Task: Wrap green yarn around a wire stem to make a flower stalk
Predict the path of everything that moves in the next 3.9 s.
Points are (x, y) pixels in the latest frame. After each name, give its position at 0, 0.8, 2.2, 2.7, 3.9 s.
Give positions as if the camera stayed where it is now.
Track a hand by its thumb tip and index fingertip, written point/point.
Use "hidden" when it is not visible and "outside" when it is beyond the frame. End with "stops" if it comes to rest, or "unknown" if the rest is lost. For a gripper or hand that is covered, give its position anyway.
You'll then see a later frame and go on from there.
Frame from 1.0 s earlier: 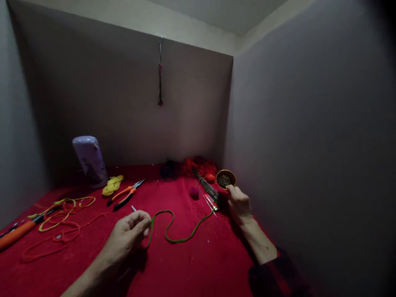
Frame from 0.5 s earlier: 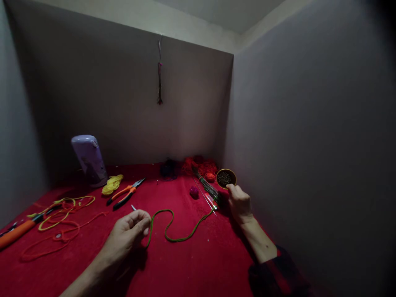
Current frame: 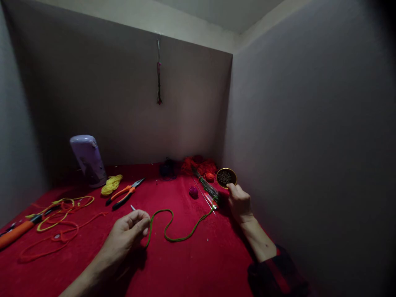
small red bowl with gold rim: (226, 179) (229, 179) (213, 183) (230, 176) (224, 185)
green yarn strand: (170, 238) (170, 238) (168, 240) (168, 241) (156, 217)
left hand: (153, 216)/(147, 226) (152, 216)/(146, 226) (153, 217)/(148, 226) (153, 218)/(148, 226) (146, 216)/(142, 215)
right hand: (234, 190)/(227, 188) (238, 192)/(230, 188) (220, 192)/(219, 195) (234, 188)/(231, 185) (156, 223)/(159, 217)

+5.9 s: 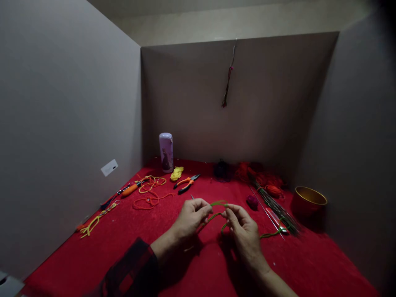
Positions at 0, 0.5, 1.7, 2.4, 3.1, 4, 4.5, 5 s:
green yarn strand: (219, 209) (228, 213) (247, 197) (283, 192) (272, 182) (231, 212) (232, 210) (225, 217)
green yarn ball: (185, 212) (185, 212) hidden hidden hidden hidden hidden (186, 234)
left hand: (215, 205)/(212, 214) (219, 219)/(220, 228) (206, 207)/(205, 213) (200, 207)/(198, 212) (190, 203)/(187, 213) (194, 226)/(187, 238) (198, 230)/(194, 242) (193, 240)/(192, 238)
right hand: (226, 209)/(224, 206) (216, 217)/(210, 212) (312, 181)/(309, 188) outside/(392, 171) (366, 146)/(358, 146) (250, 144)/(249, 144) (195, 242)/(188, 228) (204, 230)/(208, 241)

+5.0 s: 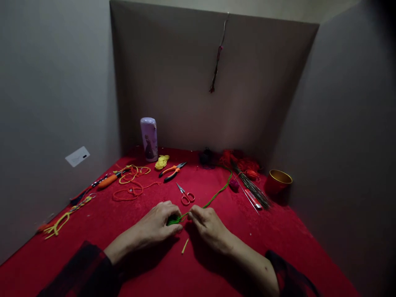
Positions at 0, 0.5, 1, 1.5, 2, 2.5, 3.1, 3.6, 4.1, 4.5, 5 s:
green yarn strand: (210, 200) (214, 197) (216, 196) (218, 194) stops
green yarn ball: (173, 221) (168, 211) hidden hidden hidden hidden hidden hidden hidden hidden hidden
left hand: (180, 226)/(179, 223) (175, 214)/(177, 216) (178, 204)/(185, 202) (192, 210)/(196, 212) (188, 203)/(188, 210) (186, 204)/(187, 211) (183, 208)/(186, 210) (186, 212)/(189, 204) (189, 207)/(193, 211) (184, 204)/(183, 209) (191, 202)/(189, 208)
right hand: (190, 215)/(194, 225) (194, 209)/(198, 220) (195, 208)/(193, 216) (194, 206)/(192, 214) (194, 207)/(193, 215) (196, 206)/(195, 214) (195, 206)/(193, 213) (196, 204)/(193, 212) (194, 207)/(191, 216) (194, 207)/(192, 216) (191, 204)/(190, 213)

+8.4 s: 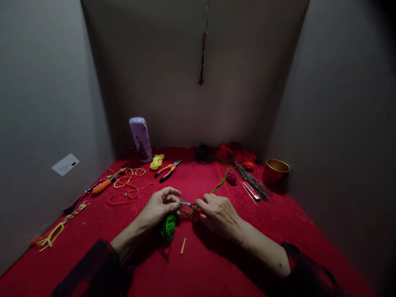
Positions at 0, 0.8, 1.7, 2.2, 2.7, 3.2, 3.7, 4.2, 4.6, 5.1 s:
green yarn strand: (215, 189) (189, 202) (217, 191) (219, 189) (221, 184) (224, 185) (223, 188) (220, 191) (221, 189) (200, 218)
green yarn ball: (168, 227) (168, 227) (166, 231) (171, 181) (179, 143) (188, 149) stops
small red-handled scissors: (192, 205) (194, 180) (196, 183) (196, 183) (196, 183) (196, 183) (196, 183) (196, 183) (196, 183) (193, 181)
left hand: (183, 205)/(180, 196) (179, 193)/(175, 188) (164, 249)/(177, 217) (176, 187)/(177, 174) (184, 146)/(177, 138) (209, 199)/(209, 198) (207, 197)/(207, 203) (207, 200)/(203, 205) (203, 200)/(201, 205) (189, 193)/(188, 200)
right hand: (203, 210)/(202, 209) (201, 183)/(199, 184) (210, 197)/(209, 205) (204, 207)/(206, 215) (208, 203)/(210, 209) (211, 197)/(209, 203) (205, 206)/(204, 213) (201, 211)/(208, 222) (200, 213)/(203, 221) (198, 182)/(197, 182)

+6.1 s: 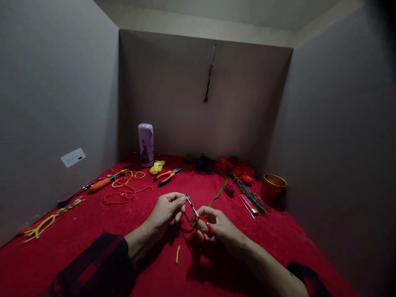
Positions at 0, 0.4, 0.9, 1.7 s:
green yarn strand: (214, 199) (214, 200) (214, 200) (203, 214)
small red-handled scissors: (197, 216) (199, 215) (199, 213) (213, 199)
left hand: (189, 196)/(187, 202) (191, 197)/(189, 203) (192, 199)/(189, 204) (194, 203)/(190, 207)
right hand: (195, 222)/(197, 222) (197, 219)/(197, 220) (199, 216)/(196, 217) (211, 200)/(206, 202)

